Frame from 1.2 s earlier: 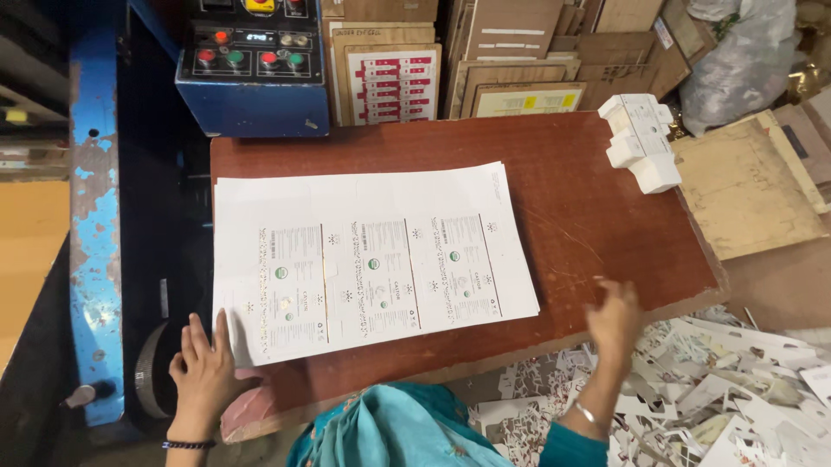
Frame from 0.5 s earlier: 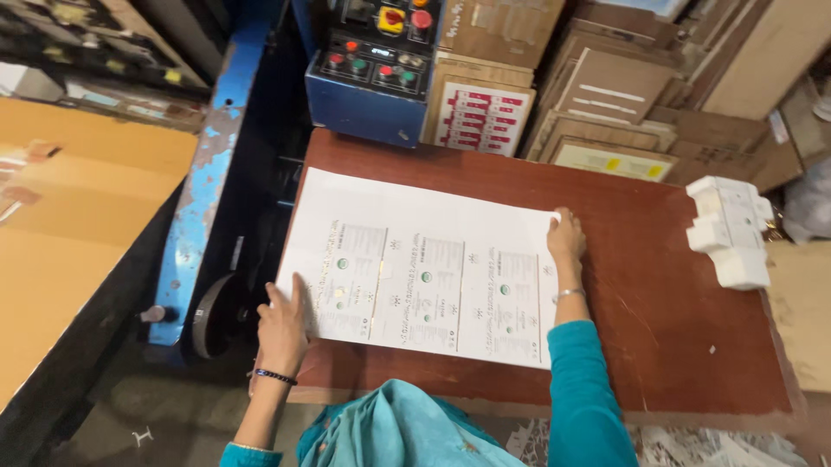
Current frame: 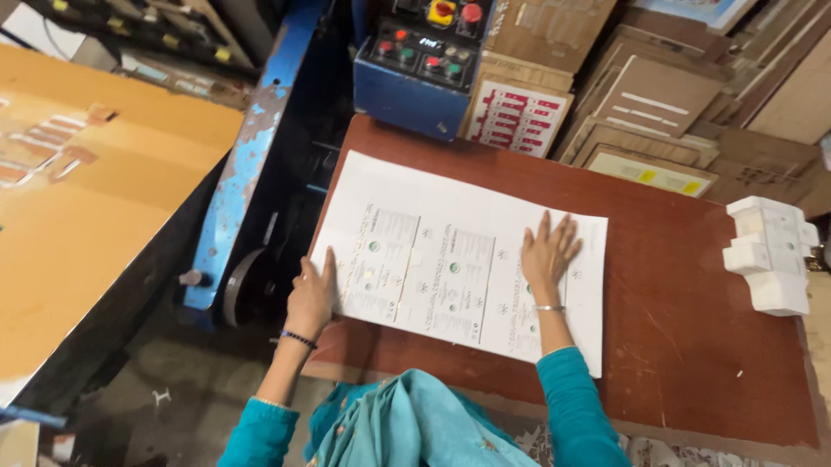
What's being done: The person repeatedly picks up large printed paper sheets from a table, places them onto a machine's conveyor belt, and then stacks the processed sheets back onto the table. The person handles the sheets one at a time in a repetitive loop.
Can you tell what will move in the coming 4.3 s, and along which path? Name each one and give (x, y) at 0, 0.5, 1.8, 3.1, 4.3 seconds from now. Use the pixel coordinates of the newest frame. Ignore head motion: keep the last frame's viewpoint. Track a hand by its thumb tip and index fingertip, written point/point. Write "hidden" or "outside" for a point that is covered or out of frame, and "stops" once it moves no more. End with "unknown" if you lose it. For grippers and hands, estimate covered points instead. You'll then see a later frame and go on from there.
left hand: (319, 291)/(327, 247) (323, 334)/(269, 312) (224, 348)/(205, 323) (359, 282)/(326, 255) (358, 274)/(329, 249)
right hand: (527, 230)/(548, 211) (466, 262)/(471, 241) (475, 372)/(467, 352) (434, 414)/(427, 403) outside

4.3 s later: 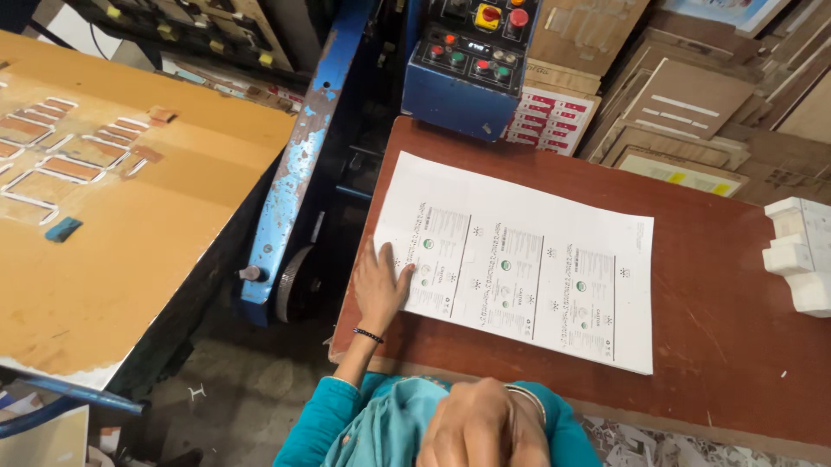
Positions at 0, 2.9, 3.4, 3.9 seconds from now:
left hand: (413, 266)/(384, 242) (448, 237)/(422, 212) (449, 242)/(424, 217) (447, 244)/(423, 220)

